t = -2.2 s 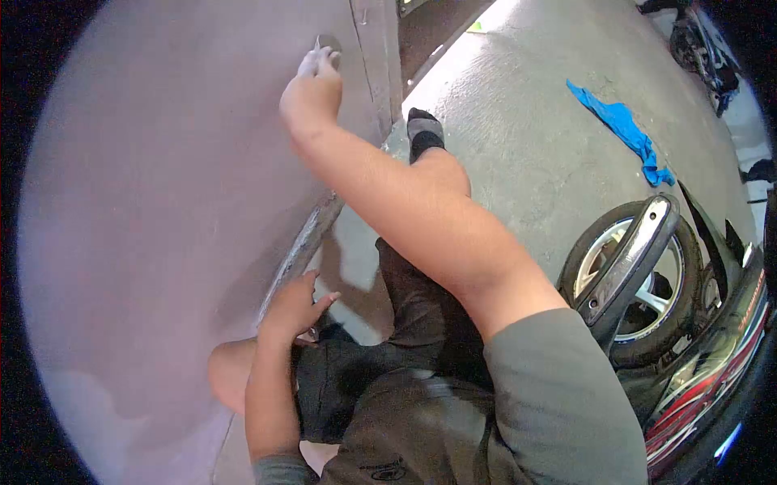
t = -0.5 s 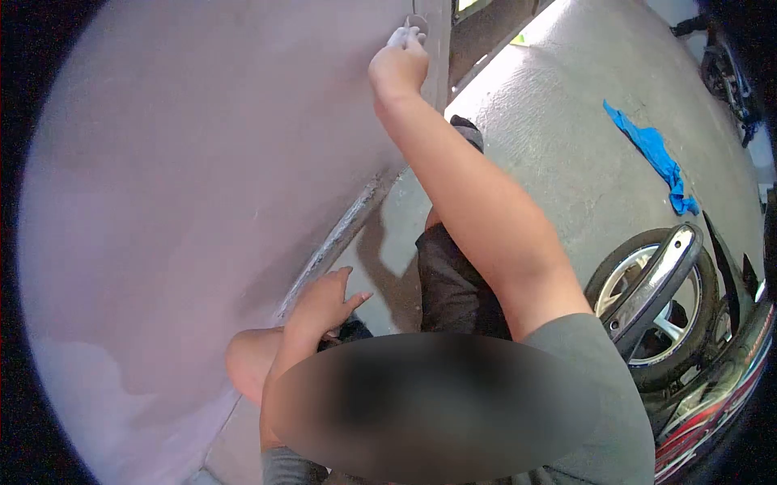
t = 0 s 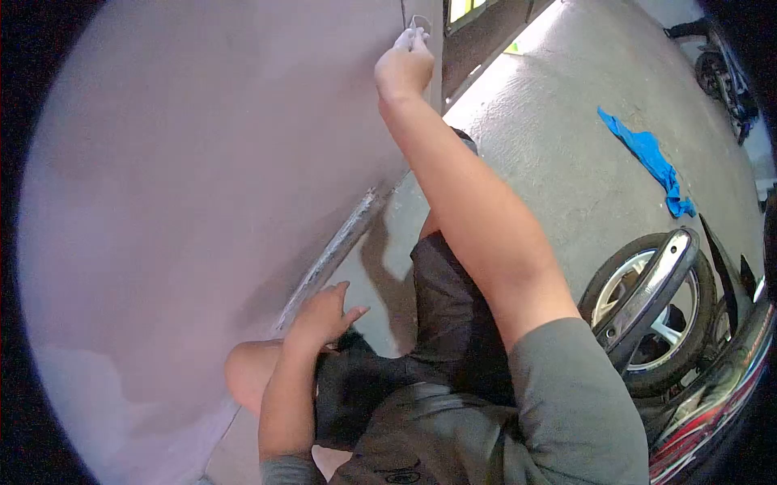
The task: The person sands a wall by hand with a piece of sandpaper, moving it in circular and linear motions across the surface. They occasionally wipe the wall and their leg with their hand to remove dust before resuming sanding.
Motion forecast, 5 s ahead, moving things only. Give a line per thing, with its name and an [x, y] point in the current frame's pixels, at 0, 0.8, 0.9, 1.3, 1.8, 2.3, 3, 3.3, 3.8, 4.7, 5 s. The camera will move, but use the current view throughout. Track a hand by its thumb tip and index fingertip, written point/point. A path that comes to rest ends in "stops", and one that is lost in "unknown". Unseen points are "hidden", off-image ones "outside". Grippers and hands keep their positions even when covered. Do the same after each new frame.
round sandpaper disc: [416, 28] [418, 10] outside outside [425, 20] [429, 54] [428, 59] [429, 64] [431, 40] [428, 18] [427, 15]
left hand: [363, 310]/[343, 282] [377, 308]/[358, 280] [377, 312]/[359, 280] [375, 312]/[354, 281] [369, 317]/[348, 278] [362, 325]/[342, 289] [368, 319]/[345, 285] stops
right hand: [413, 31]/[417, 31] [415, 1]/[419, 3] outside outside [415, 22]/[427, 16] [421, 40]/[423, 41] [427, 52]/[416, 62] [433, 49]/[413, 56] [430, 34]/[417, 45] [426, 22]/[422, 25] [427, 25]/[423, 25]

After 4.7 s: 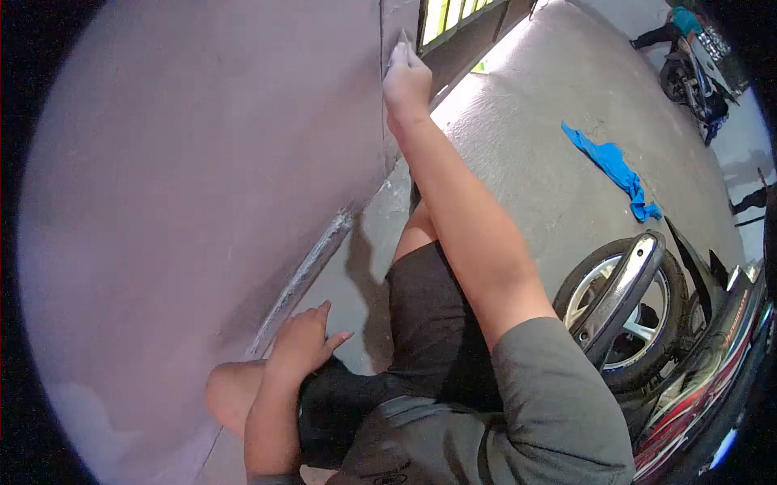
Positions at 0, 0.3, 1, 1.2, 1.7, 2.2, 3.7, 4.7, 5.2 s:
round sandpaper disc: [403, 42] [403, 40] [396, 42] [396, 84] [395, 32] [397, 54] [404, 61] [405, 33] [401, 36]
right hand: [401, 47]/[397, 48] [403, 50]/[398, 49] [391, 50]/[394, 42] [400, 61]/[390, 68] [394, 52]/[395, 47] [393, 60]/[391, 60] [404, 50]/[393, 58] [410, 35]/[395, 37] [406, 31]/[386, 40]

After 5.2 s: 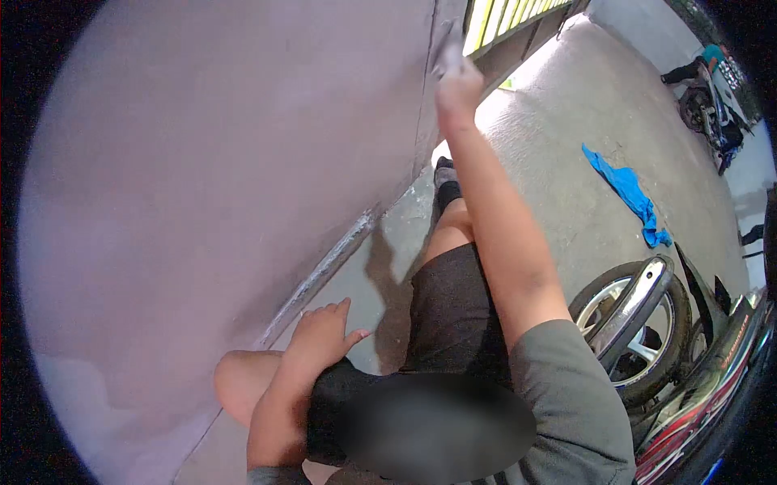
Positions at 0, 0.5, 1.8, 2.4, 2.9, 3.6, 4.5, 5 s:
round sandpaper disc: [448, 48] [441, 73] [439, 68] [434, 90] [437, 84] [434, 101] [440, 62] [432, 52]
right hand: [454, 45]/[433, 50] [442, 64]/[429, 67] [442, 58]/[422, 65] [436, 77]/[422, 83] [440, 73]/[426, 81] [439, 77]/[424, 90] [436, 63]/[425, 69] [425, 59]/[427, 49]

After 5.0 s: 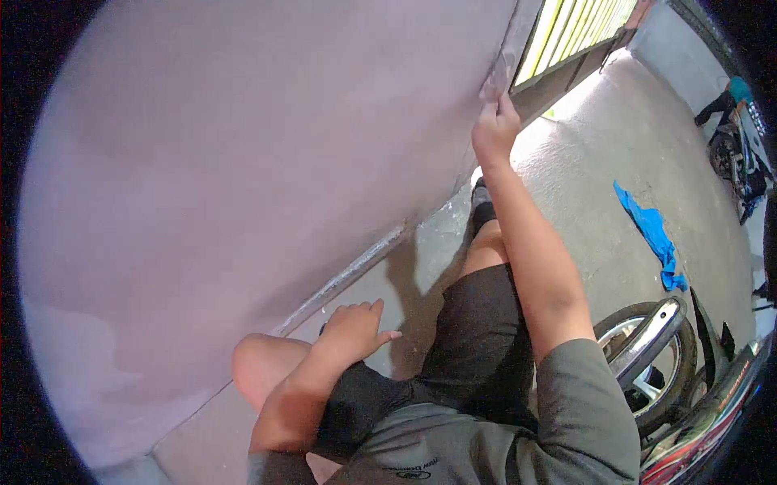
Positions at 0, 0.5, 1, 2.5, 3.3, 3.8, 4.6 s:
round sandpaper disc: [497, 79] [498, 120] [511, 97] [555, 123] [527, 58] [530, 49] [563, 76]
left hand: [397, 335]/[377, 308] [396, 338]/[377, 303] [397, 339]/[376, 306] [373, 353]/[354, 315] [396, 319]/[374, 296] [392, 319]/[372, 296] [400, 319]/[375, 296]
right hand: [490, 84]/[491, 74] [501, 112]/[488, 129] [517, 98]/[513, 99] [556, 115]/[548, 104] [528, 76]/[529, 62] [532, 69]/[533, 56] [566, 77]/[566, 83]

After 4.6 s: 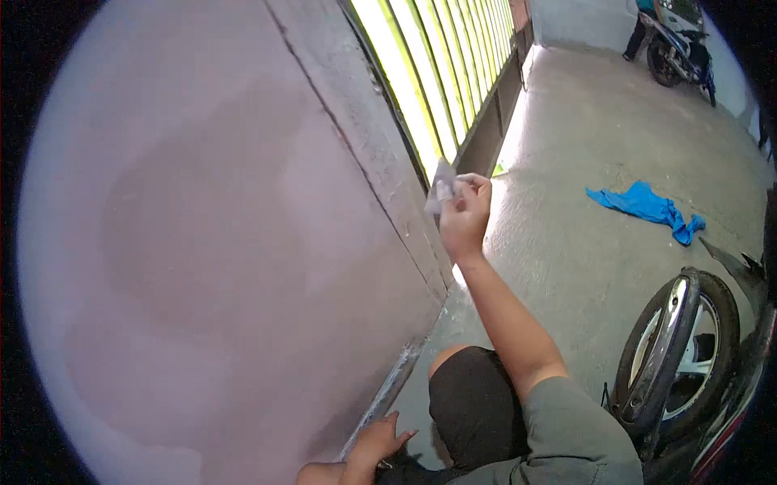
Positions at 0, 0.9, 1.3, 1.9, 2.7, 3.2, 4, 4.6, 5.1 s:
round sandpaper disc: [442, 187] [392, 230] [357, 233] [317, 276] [324, 266] [304, 313] [322, 324] [352, 343] [308, 297]
right hand: [444, 186]/[449, 189] [388, 240]/[387, 221] [362, 256]/[351, 229] [333, 291]/[311, 271] [336, 286]/[311, 273] [314, 332]/[290, 323] [335, 328]/[323, 312] [374, 305]/[338, 310] [334, 330]/[321, 279]

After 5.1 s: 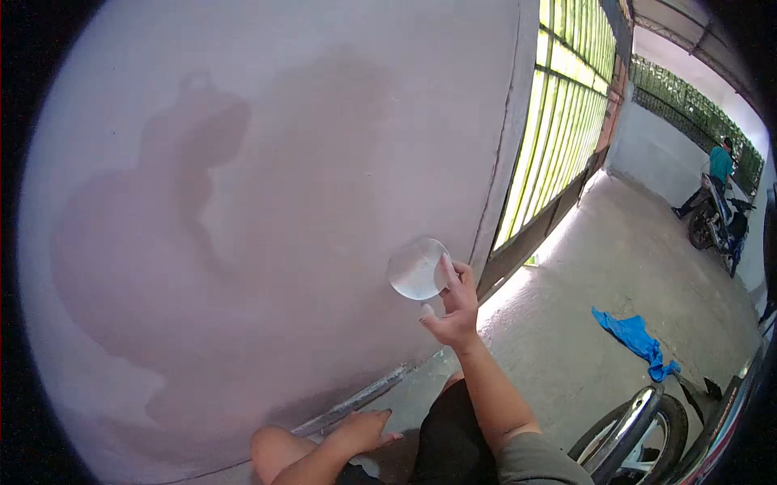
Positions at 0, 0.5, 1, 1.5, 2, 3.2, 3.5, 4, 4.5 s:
round sandpaper disc: [419, 268] [462, 276] [462, 268] [436, 253] [371, 298] [426, 261] [445, 248] [452, 256] [422, 261]
right hand: [422, 303]/[441, 259] [444, 288]/[459, 270] [453, 277]/[461, 252] [424, 267]/[436, 240] [387, 305]/[380, 280] [417, 285]/[424, 256] [434, 266]/[447, 242] [445, 273]/[449, 251] [415, 282]/[419, 257]

